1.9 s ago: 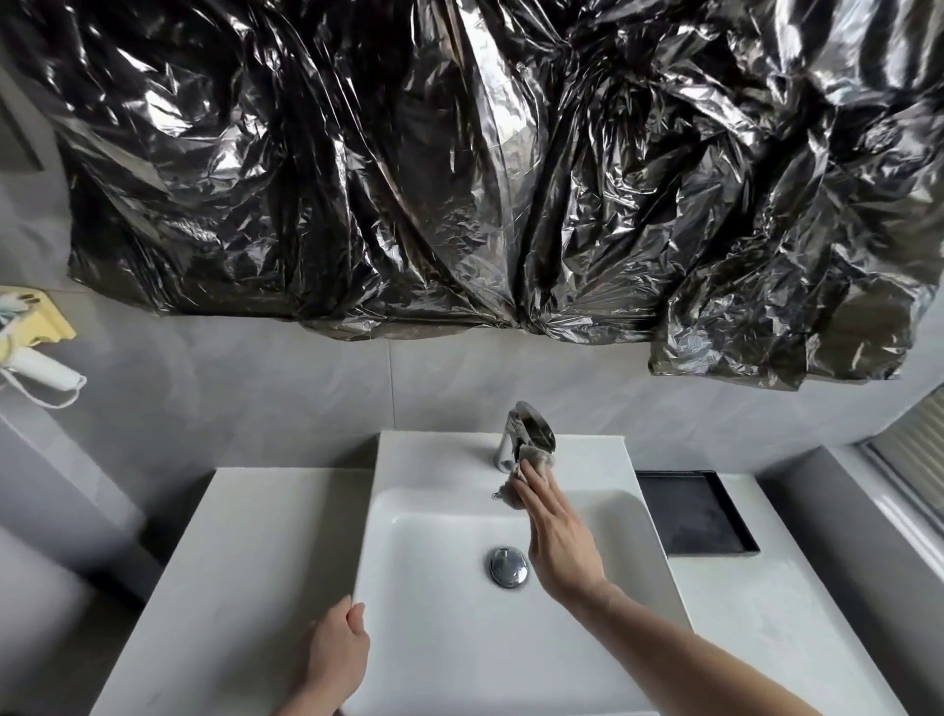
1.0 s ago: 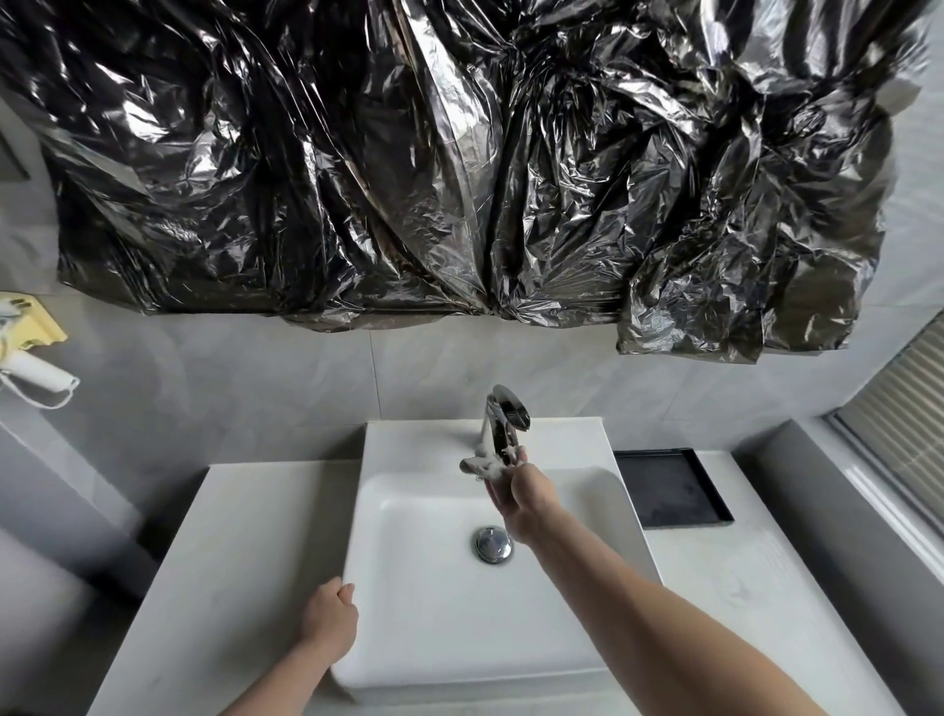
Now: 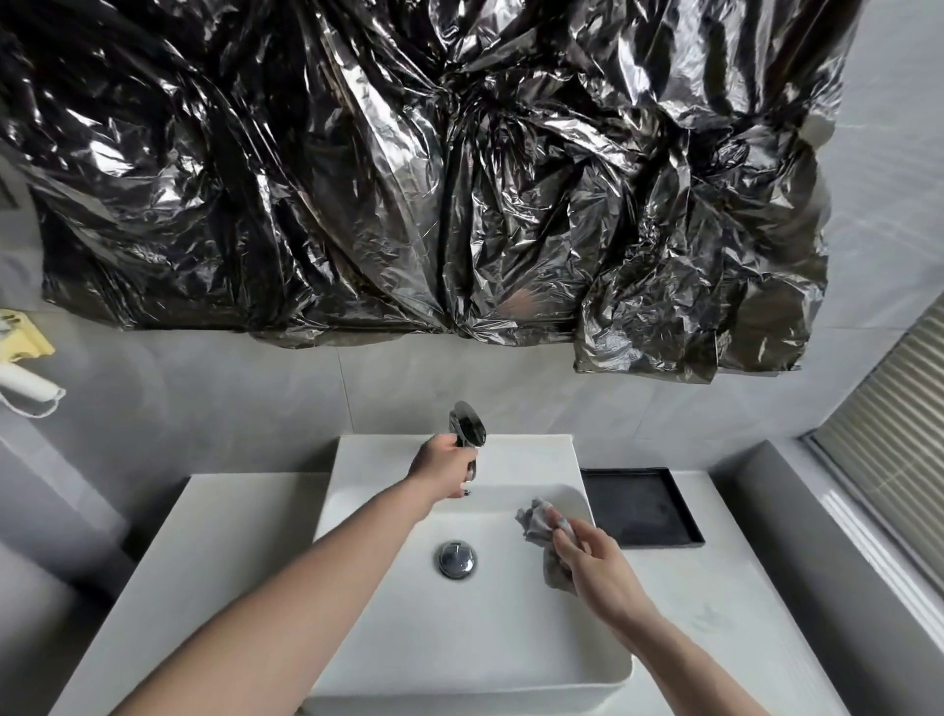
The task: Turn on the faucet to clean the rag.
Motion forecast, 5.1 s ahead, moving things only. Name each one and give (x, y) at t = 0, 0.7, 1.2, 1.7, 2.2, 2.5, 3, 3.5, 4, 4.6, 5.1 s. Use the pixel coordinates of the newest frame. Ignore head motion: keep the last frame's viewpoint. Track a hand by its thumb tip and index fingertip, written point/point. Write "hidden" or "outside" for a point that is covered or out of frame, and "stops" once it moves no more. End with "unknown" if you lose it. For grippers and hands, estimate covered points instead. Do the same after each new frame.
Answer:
gray cleaning rag: (547, 537) (543, 524) (521, 554) (517, 584) (493, 595) (485, 582) (492, 552) (488, 552) (494, 525) (465, 525) (465, 519)
left hand: (473, 455)/(476, 452) (474, 434)/(479, 433) (512, 520)/(515, 535) (504, 531)/(501, 528) (489, 508)/(493, 510) (497, 499)/(498, 504) (470, 506)/(460, 510) (448, 506)/(451, 515) (448, 488)/(457, 492) (406, 532)/(413, 503) (450, 491)/(444, 508)
right hand: (557, 533)/(543, 543) (550, 497)/(546, 522) (525, 524)/(531, 546) (529, 558)/(534, 562) (514, 524)/(513, 534) (493, 556)/(483, 550) (504, 514)/(512, 534) (516, 538)/(539, 547) (510, 499)/(513, 516) (474, 512)/(464, 517) (476, 507)/(486, 526)

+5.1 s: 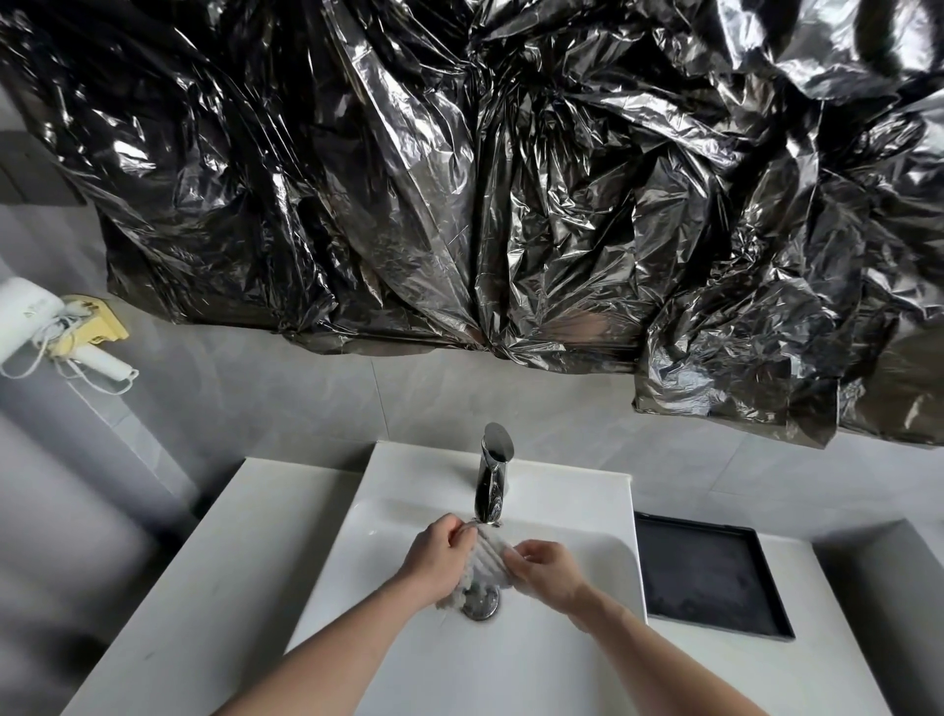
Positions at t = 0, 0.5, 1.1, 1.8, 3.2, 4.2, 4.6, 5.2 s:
gray cleaning rag: (484, 562) (481, 570) (469, 544) (484, 549) (476, 565) (495, 576) (496, 543) (466, 549)
left hand: (471, 527)/(462, 546) (467, 573)/(468, 558) (457, 524)/(470, 524) (479, 560)/(477, 543) (472, 532)/(470, 534) (491, 588)/(481, 556) (465, 529)/(463, 546) (445, 534)/(437, 545)
right hand: (499, 551)/(507, 575) (478, 530)/(480, 550) (481, 561)/(474, 571) (499, 551)/(485, 531) (483, 557)/(476, 562) (501, 549)/(493, 520) (511, 556)/(523, 523) (481, 554)/(483, 570)

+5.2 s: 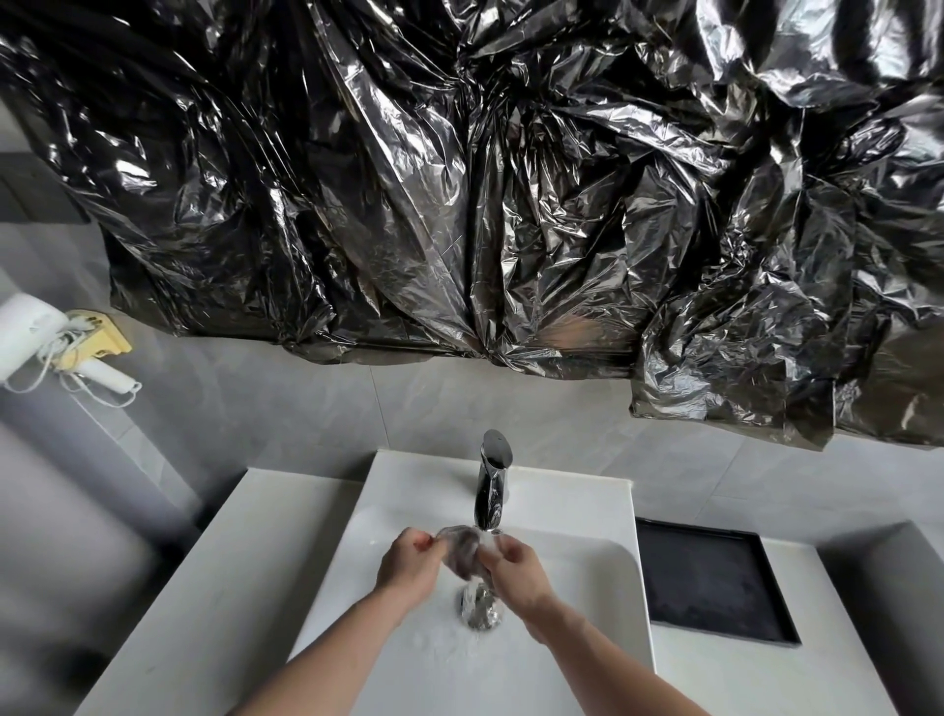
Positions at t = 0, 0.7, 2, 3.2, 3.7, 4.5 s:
gray cleaning rag: (466, 557) (488, 564) (535, 607) (505, 596) (527, 590) hidden
left hand: (445, 542)/(437, 553) (480, 503)/(511, 452) (517, 600)/(513, 597) (494, 609)/(481, 626) (490, 611)/(541, 559) (484, 605)/(491, 598)
right hand: (482, 561)/(483, 578) (496, 545)/(494, 550) (532, 652)/(520, 583) (526, 589)/(512, 595) (503, 621)/(525, 612) (543, 603)/(524, 605)

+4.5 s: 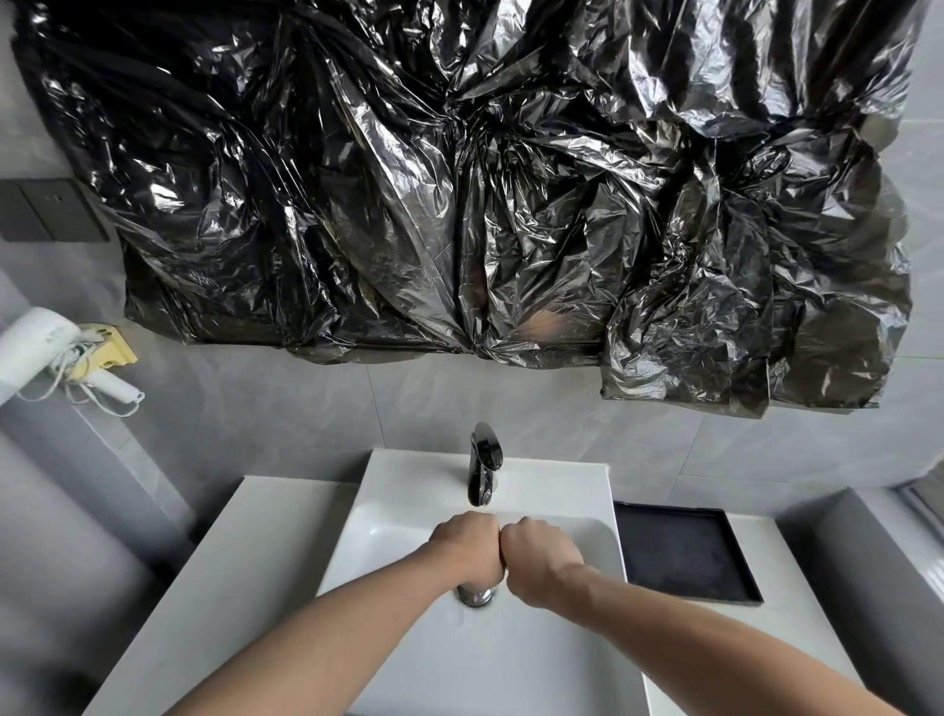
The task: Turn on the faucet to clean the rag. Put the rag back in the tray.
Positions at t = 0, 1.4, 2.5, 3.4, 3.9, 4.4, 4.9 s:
gray cleaning rag: hidden hidden (501, 575) (488, 652) outside outside outside
left hand: (480, 565)/(486, 560) (478, 543)/(491, 543) (484, 584)/(485, 568) (438, 658)/(459, 660) (496, 705)/(508, 654) outside outside
right hand: (531, 560)/(515, 564) (536, 551)/(526, 556) (492, 602)/(520, 571) (527, 611)/(526, 667) (523, 643)/(511, 666) outside outside

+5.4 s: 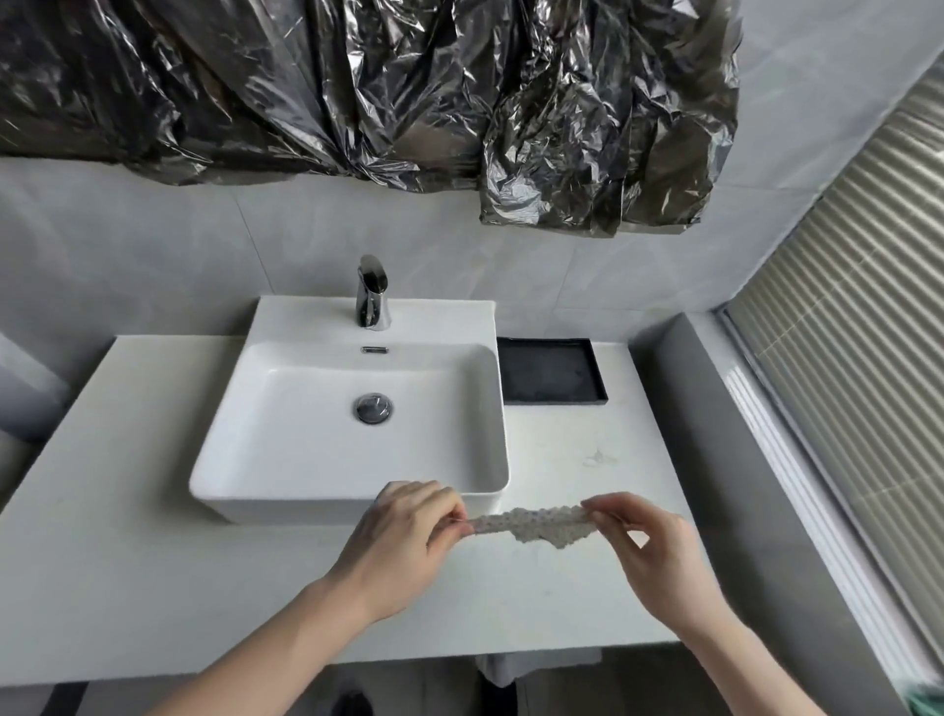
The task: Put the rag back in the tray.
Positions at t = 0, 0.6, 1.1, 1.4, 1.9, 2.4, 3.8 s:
gray cleaning rag: (537, 526) (543, 595) (534, 584) (523, 586) (486, 582) (492, 589) (564, 376)
left hand: (472, 525)/(457, 526) (489, 610)/(506, 604) (479, 594)/(502, 575) (474, 608)/(500, 596) (452, 601)/(469, 591) (459, 575)/(475, 565) (551, 364)/(539, 360)
right hand: (597, 516)/(586, 514) (601, 589)/(597, 592) (568, 569)/(580, 542) (560, 579)/(582, 570) (500, 583)/(499, 569) (514, 611)/(524, 603) (584, 361)/(588, 358)

